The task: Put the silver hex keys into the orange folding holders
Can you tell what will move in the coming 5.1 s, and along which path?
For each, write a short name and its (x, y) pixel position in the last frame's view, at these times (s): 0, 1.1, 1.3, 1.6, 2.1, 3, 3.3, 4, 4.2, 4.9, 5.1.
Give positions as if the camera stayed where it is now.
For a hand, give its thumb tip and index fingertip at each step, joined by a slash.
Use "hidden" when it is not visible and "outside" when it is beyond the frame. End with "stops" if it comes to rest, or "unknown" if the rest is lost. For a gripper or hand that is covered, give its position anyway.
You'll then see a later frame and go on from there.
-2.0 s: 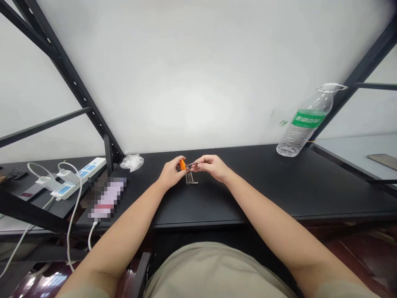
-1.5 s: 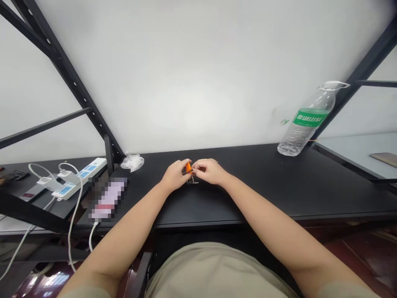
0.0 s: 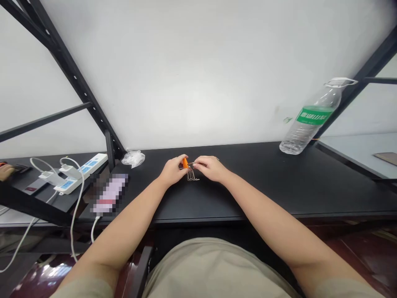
silver hex key: hidden (197, 167) (196, 158) (193, 158) (194, 158) (193, 164) hidden hidden hidden hidden hidden
silver hex key: hidden hidden hidden hidden hidden hidden hidden (195, 175) (194, 162) stops
right hand: (195, 165)/(194, 169) (200, 170)/(201, 171) (200, 158)/(198, 159) (198, 159)/(195, 159) (199, 158)/(196, 159) (194, 167)/(195, 173) (199, 171)/(198, 171) (200, 181)/(200, 180) (200, 170)/(200, 169) (201, 167)/(201, 167) (199, 166)/(201, 167)

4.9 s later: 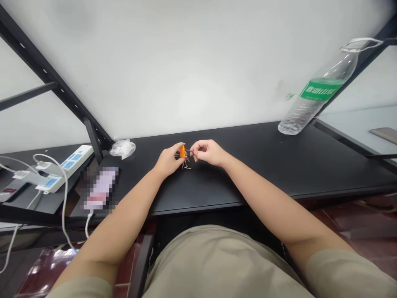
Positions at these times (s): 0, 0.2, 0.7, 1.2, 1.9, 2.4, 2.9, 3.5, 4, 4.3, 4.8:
silver hex key: hidden hidden hidden hidden hidden hidden hidden (189, 161) (191, 147) (189, 144) (187, 142)
left hand: (184, 158)/(186, 145) (184, 158)/(186, 145) (184, 160)/(187, 149) (181, 158)/(185, 148) (186, 160)/(187, 156) (183, 157)/(185, 147) (182, 156)/(184, 145) (184, 156)/(184, 146) (185, 158)/(185, 147) (186, 158)/(186, 148) (186, 158)/(188, 150)
right hand: (197, 155)/(197, 156) (194, 155)/(196, 155) (193, 150)/(197, 151) (191, 146)/(196, 152) (187, 153)/(192, 159) (189, 163)/(193, 162) (187, 166)/(191, 164) (195, 166)/(195, 168) (196, 154)/(196, 152) (194, 144)/(190, 142) (192, 143)/(189, 142)

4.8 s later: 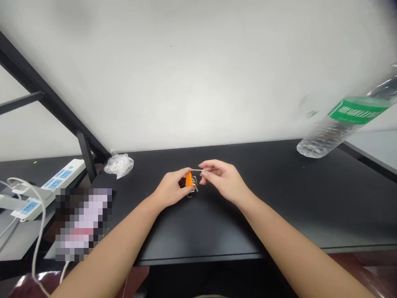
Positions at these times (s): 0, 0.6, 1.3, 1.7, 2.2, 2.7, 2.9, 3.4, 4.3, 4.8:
silver hex key: (197, 171) (194, 183) (194, 178) (194, 179) (197, 175) (197, 177) (198, 176) (197, 174) (193, 178) (195, 176)
right hand: (203, 173)/(199, 169) (203, 183)/(200, 187) (201, 180)/(201, 183) (201, 181)/(201, 184) (206, 176)/(205, 180) (205, 178)/(206, 183) (205, 176)/(205, 181) (206, 173)/(207, 179) (196, 183)/(191, 184) (198, 174)/(188, 176)

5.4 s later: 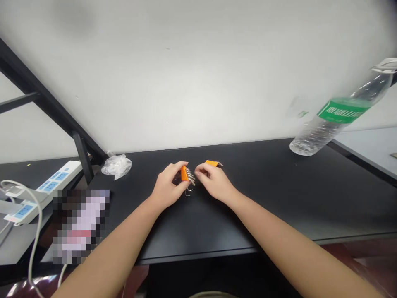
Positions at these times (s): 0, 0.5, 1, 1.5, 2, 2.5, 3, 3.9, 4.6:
small silver hex key: (190, 190) (191, 187) (193, 184) (201, 170) (195, 172) (193, 173) (193, 174) hidden hidden
small silver hex key: (187, 194) (187, 194) (187, 194) (187, 194) (187, 194) (187, 194) (187, 194) (187, 194) (200, 191)
left hand: (186, 181)/(188, 164) (185, 179)/(185, 164) (185, 180)/(186, 165) (189, 185)/(191, 169) (192, 187)/(194, 172) (193, 188)/(195, 173) (192, 188)/(195, 173) (185, 178)/(187, 165) (185, 181)/(186, 166)
right hand: (196, 174)/(196, 176) (192, 192)/(188, 188) (200, 186)/(194, 190) (208, 166)/(206, 168) (202, 172)/(200, 174) (202, 174)/(199, 175) (203, 174)/(199, 176) (193, 190)/(193, 189) (204, 195)/(205, 196)

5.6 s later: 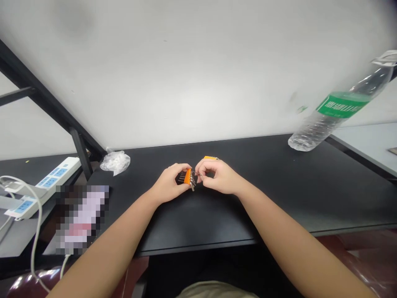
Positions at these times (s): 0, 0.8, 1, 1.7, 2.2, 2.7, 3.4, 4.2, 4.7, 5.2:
orange hex key holder: (187, 176) (177, 173) (176, 170) (173, 167) (170, 164) stops
orange hex key holder: (210, 158) (209, 161) (205, 165) (183, 171) (186, 172) (187, 171) (183, 169) (189, 176) (187, 172) (183, 170)
left hand: (189, 184)/(193, 172) (181, 177)/(185, 164) (177, 176)/(183, 161) (187, 176)/(184, 166) (188, 178)/(188, 161) (189, 177)/(190, 162) (185, 176)/(185, 161) (192, 181)/(197, 170) (188, 178)/(190, 164) (185, 176)/(186, 162)
right hand: (204, 180)/(206, 181) (221, 162)/(215, 156) (213, 166)/(213, 168) (199, 169)/(202, 173) (202, 171)/(199, 166) (199, 175)/(195, 175) (206, 174)/(202, 170) (196, 175)/(191, 174) (200, 175)/(197, 171) (202, 177)/(199, 176)

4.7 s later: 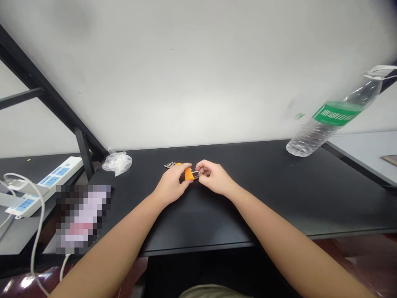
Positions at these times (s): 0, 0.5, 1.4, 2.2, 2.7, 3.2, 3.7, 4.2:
right hand: (202, 177)/(198, 173) (203, 179)/(200, 178) (201, 178)/(196, 174) (203, 179)/(200, 177) (198, 176)/(194, 173) (209, 170)/(204, 167) (203, 179)/(199, 177) (197, 175)/(194, 173)

